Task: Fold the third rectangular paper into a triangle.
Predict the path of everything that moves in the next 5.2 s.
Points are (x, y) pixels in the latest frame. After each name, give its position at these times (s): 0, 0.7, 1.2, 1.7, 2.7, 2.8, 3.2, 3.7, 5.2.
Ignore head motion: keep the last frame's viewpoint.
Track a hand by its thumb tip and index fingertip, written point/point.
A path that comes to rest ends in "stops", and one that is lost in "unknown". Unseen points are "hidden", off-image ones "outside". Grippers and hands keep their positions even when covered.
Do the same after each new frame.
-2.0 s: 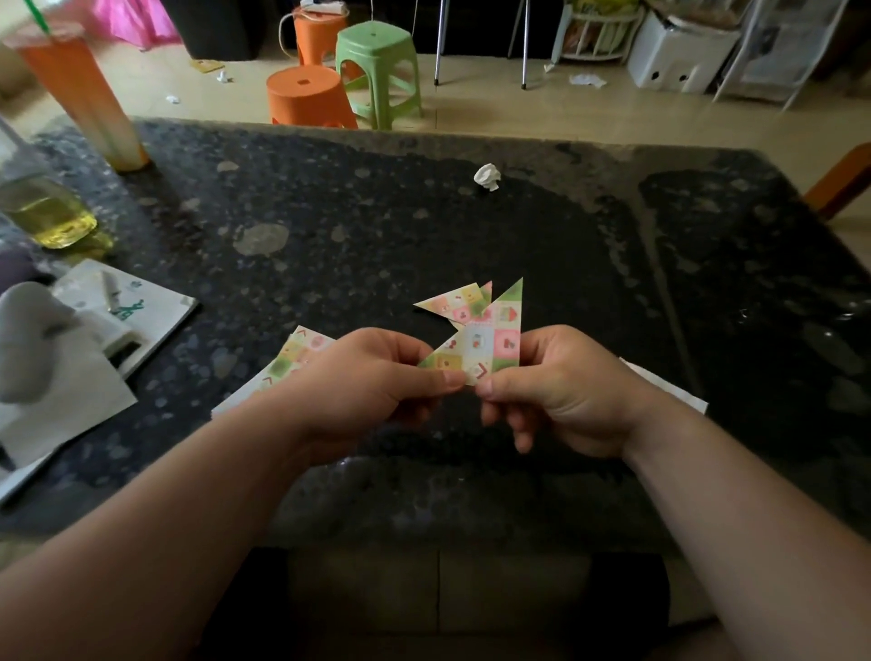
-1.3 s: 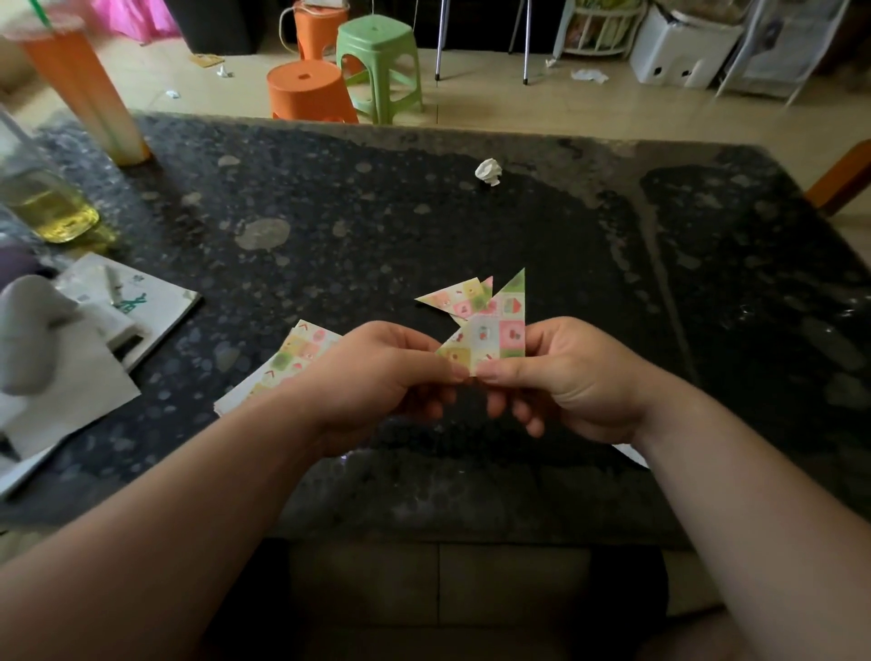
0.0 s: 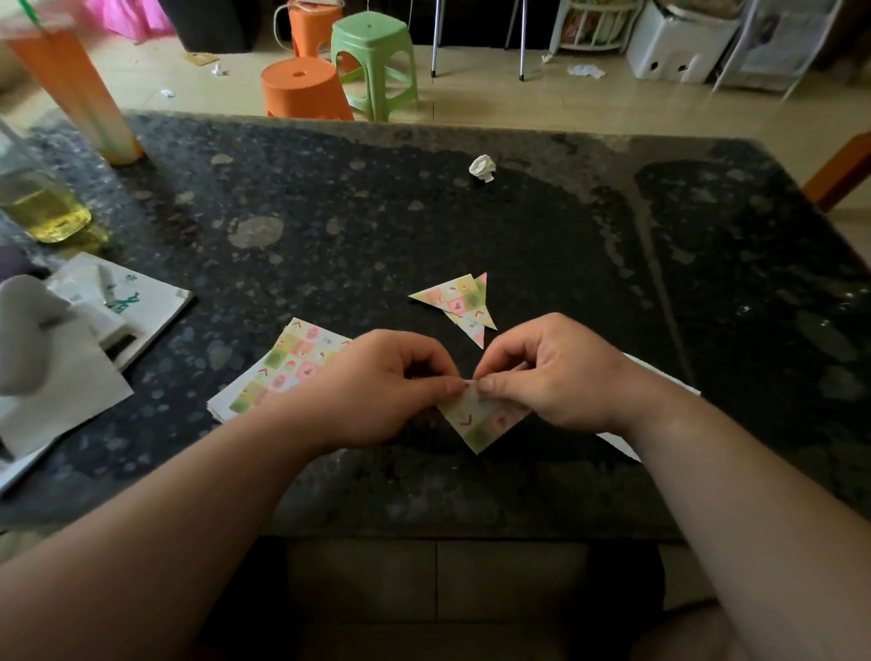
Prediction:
folded patterned paper triangle: (480, 413) (444, 343) (468, 347) (446, 340) (448, 340) (444, 348) (403, 330) (452, 285) (463, 303)
left hand: (458, 382)/(457, 393) (409, 342)/(414, 348) (444, 370)/(438, 344) (415, 342)/(412, 335) (427, 333)/(421, 335) (427, 338)/(422, 341) (387, 288)/(388, 294) (386, 276)/(385, 283) (447, 321)/(442, 327)
right hand: (473, 377)/(471, 387) (512, 342)/(511, 351) (492, 359)/(498, 336) (461, 341)/(473, 329) (461, 344)/(465, 351) (461, 333)/(467, 342) (451, 332)/(446, 334) (482, 308)/(485, 323) (468, 306)/(489, 305)

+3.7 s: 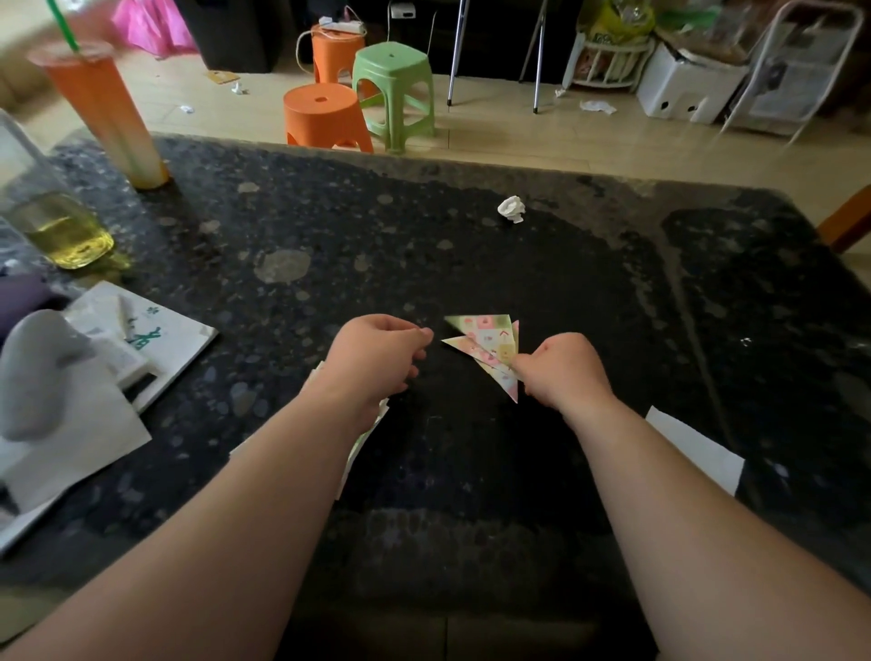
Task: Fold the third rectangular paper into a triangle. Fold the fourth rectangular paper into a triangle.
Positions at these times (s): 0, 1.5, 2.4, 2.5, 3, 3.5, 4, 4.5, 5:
folded patterned paper triangle: (487, 334) (499, 355) (495, 352) (496, 352) (501, 356) (498, 352) stops
left hand: (425, 327)/(423, 333) (482, 372)/(475, 378) (485, 351)/(462, 344) (487, 358)/(464, 340) (489, 356)/(468, 333) (473, 354)/(471, 343) (418, 334)/(418, 337) (311, 447)/(270, 388) (312, 441)/(294, 382)
right hand: (517, 358)/(519, 374) (504, 357)/(525, 356) (510, 347)/(510, 343) (514, 346)/(521, 340) (517, 347)/(514, 346) (515, 342)/(511, 324) (529, 341)/(522, 344) (365, 424)/(368, 419) (517, 360)/(537, 365)

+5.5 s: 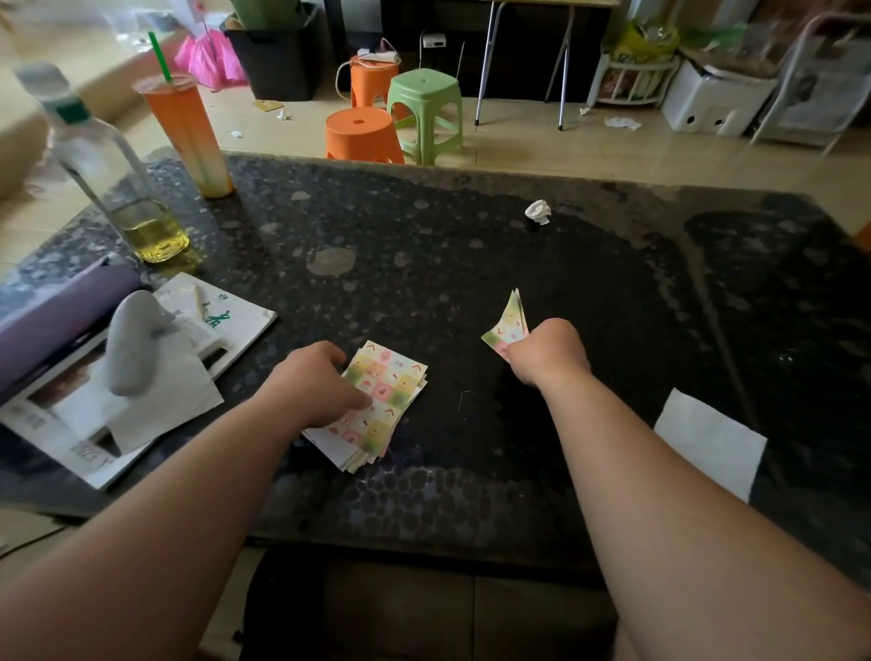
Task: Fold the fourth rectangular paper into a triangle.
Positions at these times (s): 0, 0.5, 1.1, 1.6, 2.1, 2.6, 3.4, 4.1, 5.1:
stack of patterned paper triangles: (510, 330) (507, 337) (519, 333) (525, 341) (514, 339) (522, 338) stops
white-backed patterned paper sheet: (376, 399) (376, 399) (376, 399) (376, 399) (376, 399) (375, 399) (375, 394) (543, 408) (527, 423)
left hand: (371, 394)/(341, 355) (447, 353)/(434, 326) (540, 396)/(523, 337) (535, 392)/(498, 337) (391, 392)/(360, 345) (375, 425)/(357, 357) (400, 411)/(373, 354) (525, 390)/(524, 381) (486, 393)/(493, 386)
right hand: (504, 350)/(529, 344) (530, 355)/(524, 330) (533, 362)/(515, 330) (565, 374)/(568, 337) (531, 354)/(529, 320) (404, 397)/(410, 357) (410, 376)/(400, 373) (572, 374)/(571, 376) (569, 383)/(562, 374)

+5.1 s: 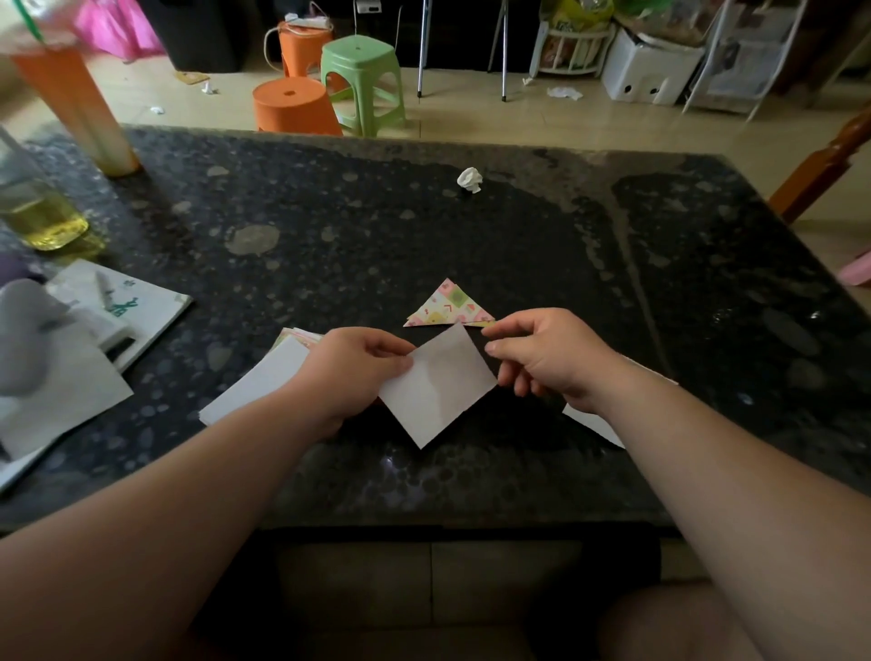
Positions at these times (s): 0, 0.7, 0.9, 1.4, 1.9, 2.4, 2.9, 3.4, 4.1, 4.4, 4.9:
white-backed patterned paper sheet: (437, 384) (429, 401) (434, 399) (454, 394) (456, 387) (454, 393) (467, 428) (460, 387) (454, 388) (449, 386) (445, 379)
left hand: (411, 362)/(416, 354) (451, 359)/(440, 359) (445, 362)/(450, 378) (448, 394)/(450, 359) (450, 366)/(440, 333) (447, 355)/(448, 359) (440, 403)/(436, 385) (425, 376)/(411, 388) (418, 417)/(413, 418) (430, 409)/(408, 423) (507, 496)/(478, 391)
right hand: (490, 345)/(484, 337) (492, 356)/(466, 355) (472, 350)/(459, 353) (451, 365)/(459, 347) (456, 357)/(460, 363) (455, 359)/(457, 365) (447, 374)/(451, 376) (457, 354)/(456, 353) (469, 390)/(473, 388) (459, 375)/(463, 379) (461, 372)/(464, 378)

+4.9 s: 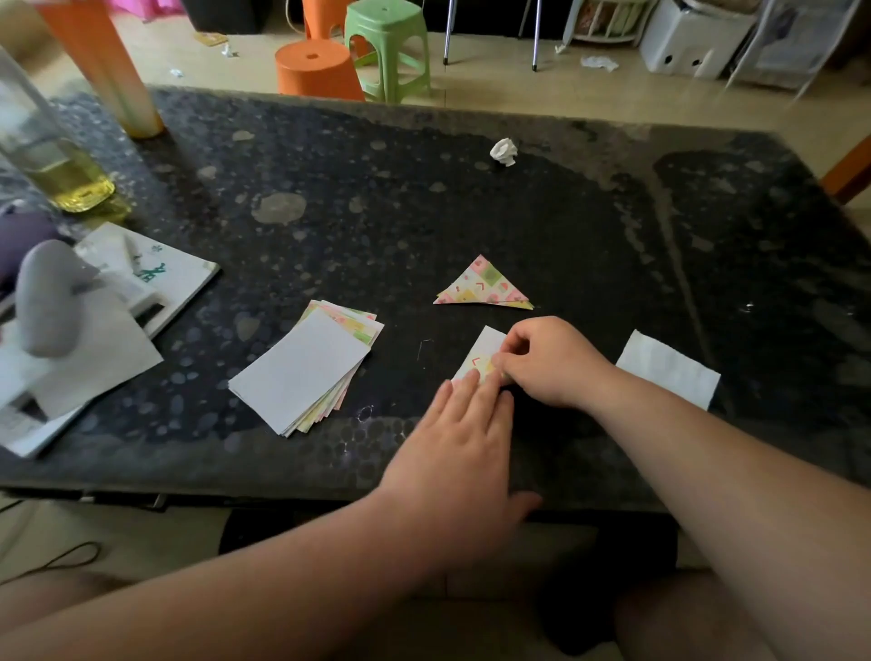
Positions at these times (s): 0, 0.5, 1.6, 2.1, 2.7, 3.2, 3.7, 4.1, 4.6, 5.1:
left hand: (542, 482)/(514, 373) (542, 475)/(513, 379) (555, 479)/(531, 383) (556, 482)/(534, 389) (556, 483)/(533, 388) (556, 482)/(535, 385) (554, 481)/(533, 385) (555, 481)/(535, 384) (552, 479)/(525, 378) (532, 500)/(488, 423)

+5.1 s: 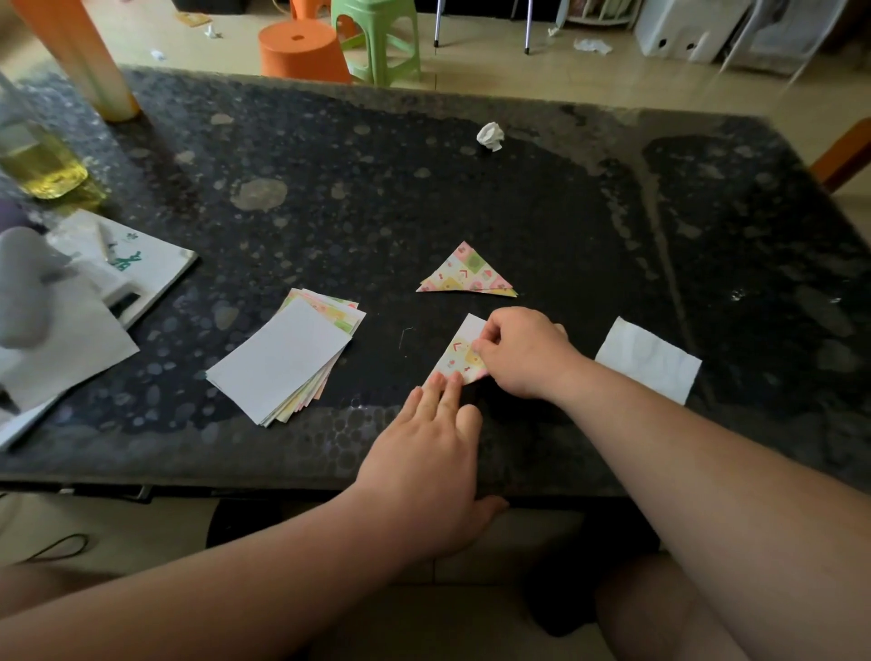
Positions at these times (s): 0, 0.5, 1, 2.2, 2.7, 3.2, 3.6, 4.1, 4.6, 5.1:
left hand: (511, 486)/(469, 411) (518, 510)/(469, 410) (505, 497)/(456, 424) (497, 481)/(465, 413) (466, 372)/(450, 381) (454, 385)/(441, 390) (428, 394)/(413, 403) (414, 396)/(401, 404) (413, 397)/(400, 403) (405, 378)/(385, 384)
right hand: (475, 334)/(481, 338) (468, 353)/(488, 324) (459, 379)/(517, 354) (478, 371)/(503, 374) (476, 369)/(512, 376) (480, 371)/(512, 371) (482, 372)/(510, 376) (517, 371)/(535, 371) (492, 370)/(523, 381) (506, 373)/(523, 378)

